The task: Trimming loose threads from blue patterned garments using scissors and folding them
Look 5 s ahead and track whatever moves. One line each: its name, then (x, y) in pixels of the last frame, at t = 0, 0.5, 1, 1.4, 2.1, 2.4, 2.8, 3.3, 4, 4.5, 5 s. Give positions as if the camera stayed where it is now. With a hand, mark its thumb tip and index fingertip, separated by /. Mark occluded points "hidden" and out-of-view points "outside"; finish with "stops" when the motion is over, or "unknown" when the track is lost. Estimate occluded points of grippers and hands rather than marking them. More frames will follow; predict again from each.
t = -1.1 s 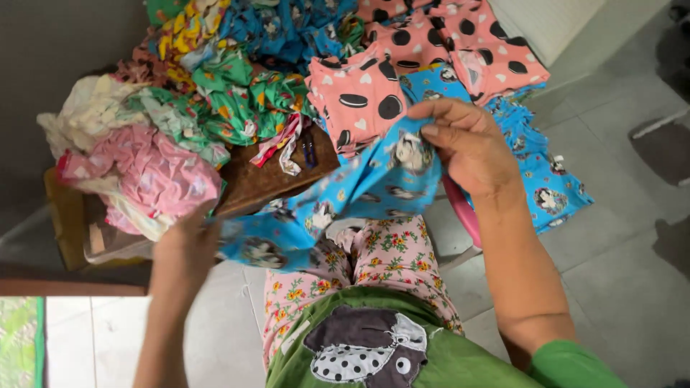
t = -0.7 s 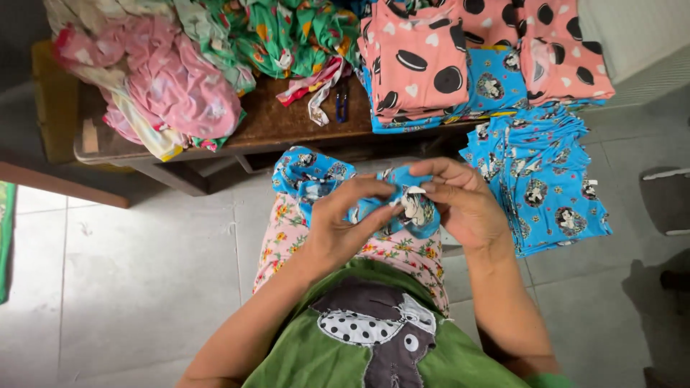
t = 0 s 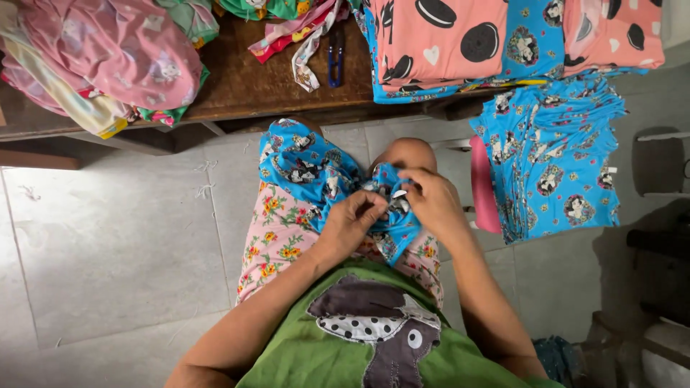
blue patterned shirt: (340, 189) (330, 171) (337, 177) (350, 181) (348, 179) (348, 179) (347, 179) (340, 192) (355, 194) (361, 181) (354, 221)
blue-handled thread snips: (335, 59) (335, 41) (395, 162) (401, 229) (394, 216) (393, 215) (399, 210) (347, 91) (333, 84) stops
left hand: (384, 207)/(386, 205) (383, 202)/(383, 192) (386, 203)/(381, 192) (396, 212)/(393, 199) (397, 216)/(393, 198) (399, 217)/(392, 196) (391, 218)/(387, 195) (200, 212)/(181, 186) (349, 186)/(340, 184) (170, 128)/(163, 126) (247, 268)/(250, 272)
right hand: (406, 187)/(397, 175) (325, 47)/(347, 15) (390, 153)/(387, 169) (404, 239)/(413, 235) (405, 228)/(410, 233) (402, 226)/(411, 233) (406, 222)/(409, 224) (360, 101)/(352, 82) (426, 200)/(428, 201) (498, 178)/(506, 171) (448, 287)/(462, 291)

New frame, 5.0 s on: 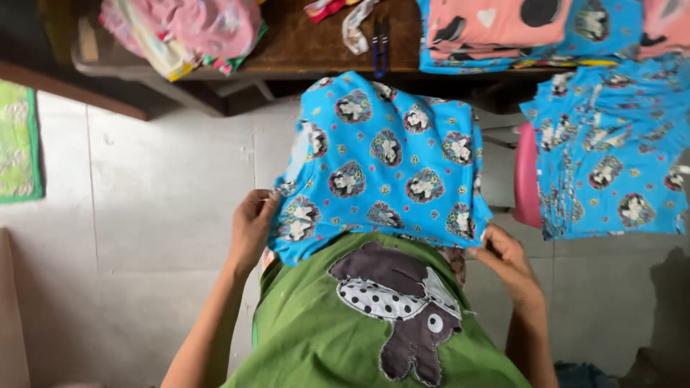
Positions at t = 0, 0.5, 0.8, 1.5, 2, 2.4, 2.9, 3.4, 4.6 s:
blue patterned shirt: (383, 172) (383, 165) (378, 177) (353, 168) (357, 158) (349, 160) (348, 153) stops
left hand: (277, 196)/(279, 202) (281, 198)/(264, 199) (283, 213)/(263, 219) (273, 86)/(271, 87) (279, 82)/(275, 60) (284, 176)/(283, 170) (273, 193)/(271, 188) (268, 196)/(269, 187) (273, 199)/(279, 194)
right hand: (470, 248)/(483, 253) (522, 218)/(533, 211) (497, 249)/(501, 239) (495, 124)/(496, 117) (491, 123)/(501, 126) (415, 145)/(414, 141) (304, 198)/(289, 187) (308, 198)/(289, 194) (306, 175)/(273, 171)

